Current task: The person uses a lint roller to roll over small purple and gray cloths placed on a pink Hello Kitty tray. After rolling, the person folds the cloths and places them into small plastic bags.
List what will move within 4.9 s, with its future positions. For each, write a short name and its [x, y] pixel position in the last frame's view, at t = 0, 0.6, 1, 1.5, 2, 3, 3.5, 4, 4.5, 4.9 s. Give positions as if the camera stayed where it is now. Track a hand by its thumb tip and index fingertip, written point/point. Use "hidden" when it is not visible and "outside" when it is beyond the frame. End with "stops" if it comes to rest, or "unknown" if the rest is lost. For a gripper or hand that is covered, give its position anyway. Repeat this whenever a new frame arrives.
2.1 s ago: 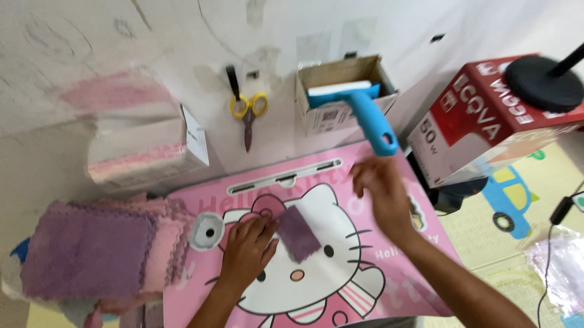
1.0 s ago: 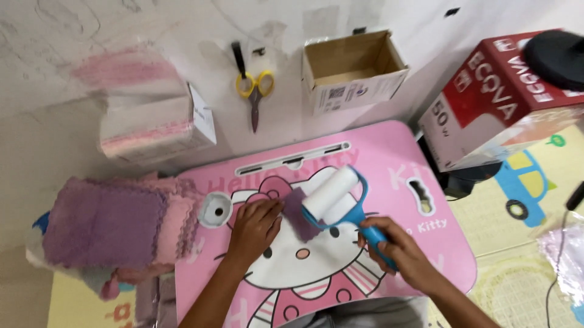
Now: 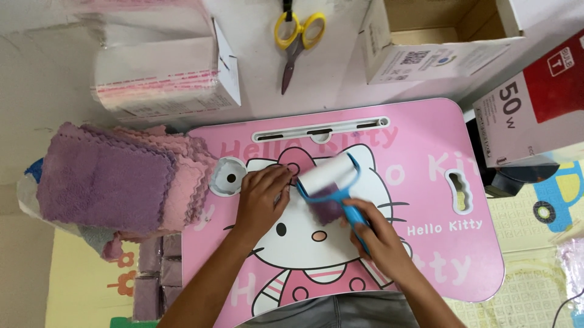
blue lint roller: [339, 195] [342, 199] [350, 220] [348, 203] [350, 199] [352, 220] [339, 198] [364, 224] [407, 230] [410, 223]
left hand: [285, 186]/[293, 173] [285, 187]/[297, 179] [284, 188]/[298, 179] [284, 190]/[298, 178] [281, 189]/[299, 177] [273, 190]/[298, 180] [282, 192]/[299, 181] [275, 189]/[299, 179] [288, 190]/[309, 175] [315, 194]/[341, 188]
right hand: [358, 223]/[343, 203] [353, 230]/[345, 208] [365, 252]/[353, 231] [384, 223]/[359, 209] [386, 214]/[361, 204] [369, 251]/[356, 230] [373, 217]/[346, 206] [395, 248]/[372, 230] [427, 261]/[416, 241] [427, 256]/[418, 236]

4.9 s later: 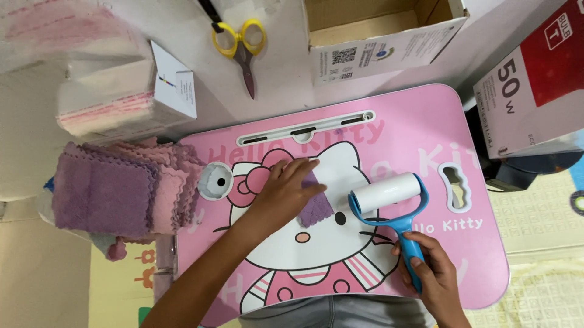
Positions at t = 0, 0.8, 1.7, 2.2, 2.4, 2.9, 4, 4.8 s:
blue lint roller: [399, 222] [402, 223] [316, 208] [322, 208] [346, 241] [310, 193] [317, 210] [436, 123]
left hand: [298, 195]/[323, 187] [300, 189]/[300, 191] [261, 206]/[267, 188] [262, 207]/[273, 187] [262, 207]/[276, 187] [260, 208]/[274, 190] [259, 206]/[270, 185] [263, 201]/[276, 185]
right hand: [413, 258]/[404, 237] [415, 258]/[406, 236] [340, 230]/[321, 213] [345, 234]/[327, 218] [363, 272]/[352, 254] [318, 223]/[312, 200] [340, 232]/[321, 215] [454, 213]/[451, 156]

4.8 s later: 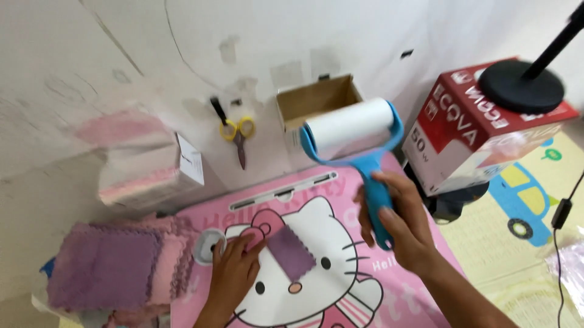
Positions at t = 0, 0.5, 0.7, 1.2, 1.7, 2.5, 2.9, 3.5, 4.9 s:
blue lint roller: [364, 162] [324, 113] [322, 117] [329, 120] stops
small clear plastic bag: hidden hidden hidden hidden hidden [145, 198] [146, 203] [153, 261] [268, 253]
left hand: [254, 258]/[265, 240] [256, 248]/[264, 234] [260, 250]/[265, 234] [206, 233]/[202, 224] [168, 209]/[126, 177] [128, 204]/[128, 206] [126, 211]/[130, 218] [156, 309]/[147, 317] [254, 259]/[259, 259]
right hand: [384, 210]/[374, 177] [335, 132]/[321, 107] [348, 104]/[320, 95] [312, 225]/[306, 219] [297, 239]/[289, 228] [297, 238]/[288, 227] [297, 237]/[289, 228] [301, 236]/[294, 225] [299, 237]/[302, 220]

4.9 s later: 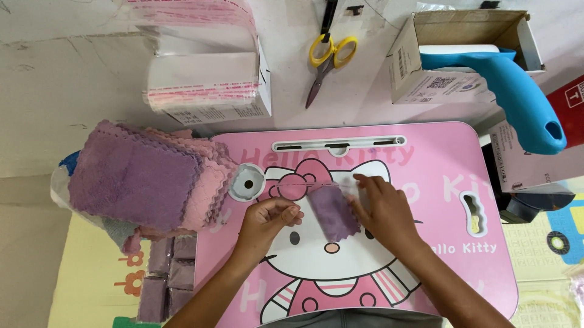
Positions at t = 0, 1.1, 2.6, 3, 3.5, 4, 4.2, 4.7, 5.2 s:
small folded purple cloth: [334, 212] [343, 206] [353, 209] [355, 205] [353, 206] [350, 207] [348, 210] [342, 209] [341, 196]
small clear plastic bag: [315, 206] [312, 214] [334, 226] [336, 232] [327, 224] [324, 227] [322, 225] [326, 219] [329, 202]
left hand: [298, 209]/[302, 210] [292, 214]/[294, 210] [322, 219]/[326, 214] [327, 207]/[333, 207] [330, 195]/[331, 197] [330, 199]/[329, 194] [332, 199]/[331, 190] [335, 192]/[337, 185] [305, 170]/[290, 153]
right hand: [351, 198]/[356, 179] [345, 214]/[350, 177] [356, 212]/[359, 200] [353, 201]/[347, 190] [353, 203]/[347, 194] [348, 208]/[347, 191] [347, 213]/[348, 190] [348, 212]/[346, 187] [356, 198]/[354, 185]

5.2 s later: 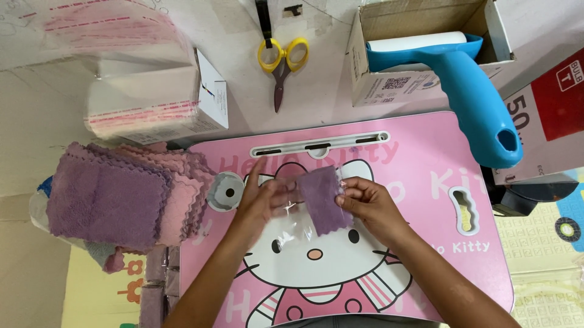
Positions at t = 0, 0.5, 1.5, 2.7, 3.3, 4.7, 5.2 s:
small folded purple cloth: [324, 200] [317, 205] [304, 211] [309, 202] [321, 213] [316, 212] [307, 210]
left hand: [273, 180]/[266, 159] [293, 217]/[281, 182] [310, 221]/[299, 192] [290, 212]/[278, 193] [282, 198]/[293, 191] [284, 208]/[279, 180] [289, 212]/[277, 177]
right hand: [338, 201]/[337, 187] [333, 212]/[331, 192] [325, 228]/[324, 192] [335, 200]/[332, 194] [343, 186]/[334, 184] [343, 198]/[340, 198] [332, 214]/[326, 182]

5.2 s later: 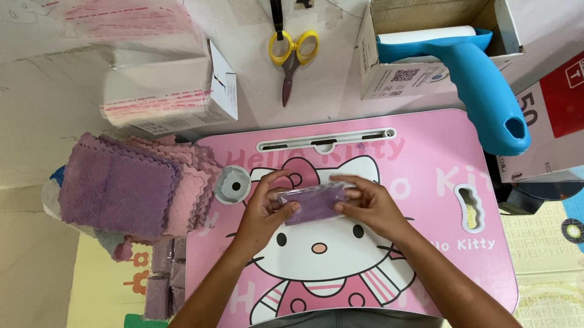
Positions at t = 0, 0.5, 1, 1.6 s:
small folded purple cloth: [313, 204] [315, 192] [323, 184] [303, 211]
small clear plastic bag: [313, 202] [315, 192] [323, 183] [303, 210]
left hand: [295, 205]/[284, 171] [306, 212]/[299, 197] [309, 205]/[305, 190] [281, 224]/[274, 203]
right hand: [337, 209]/[331, 178] [336, 208]/[339, 185] [335, 224]/[326, 203] [335, 209]/[331, 188]

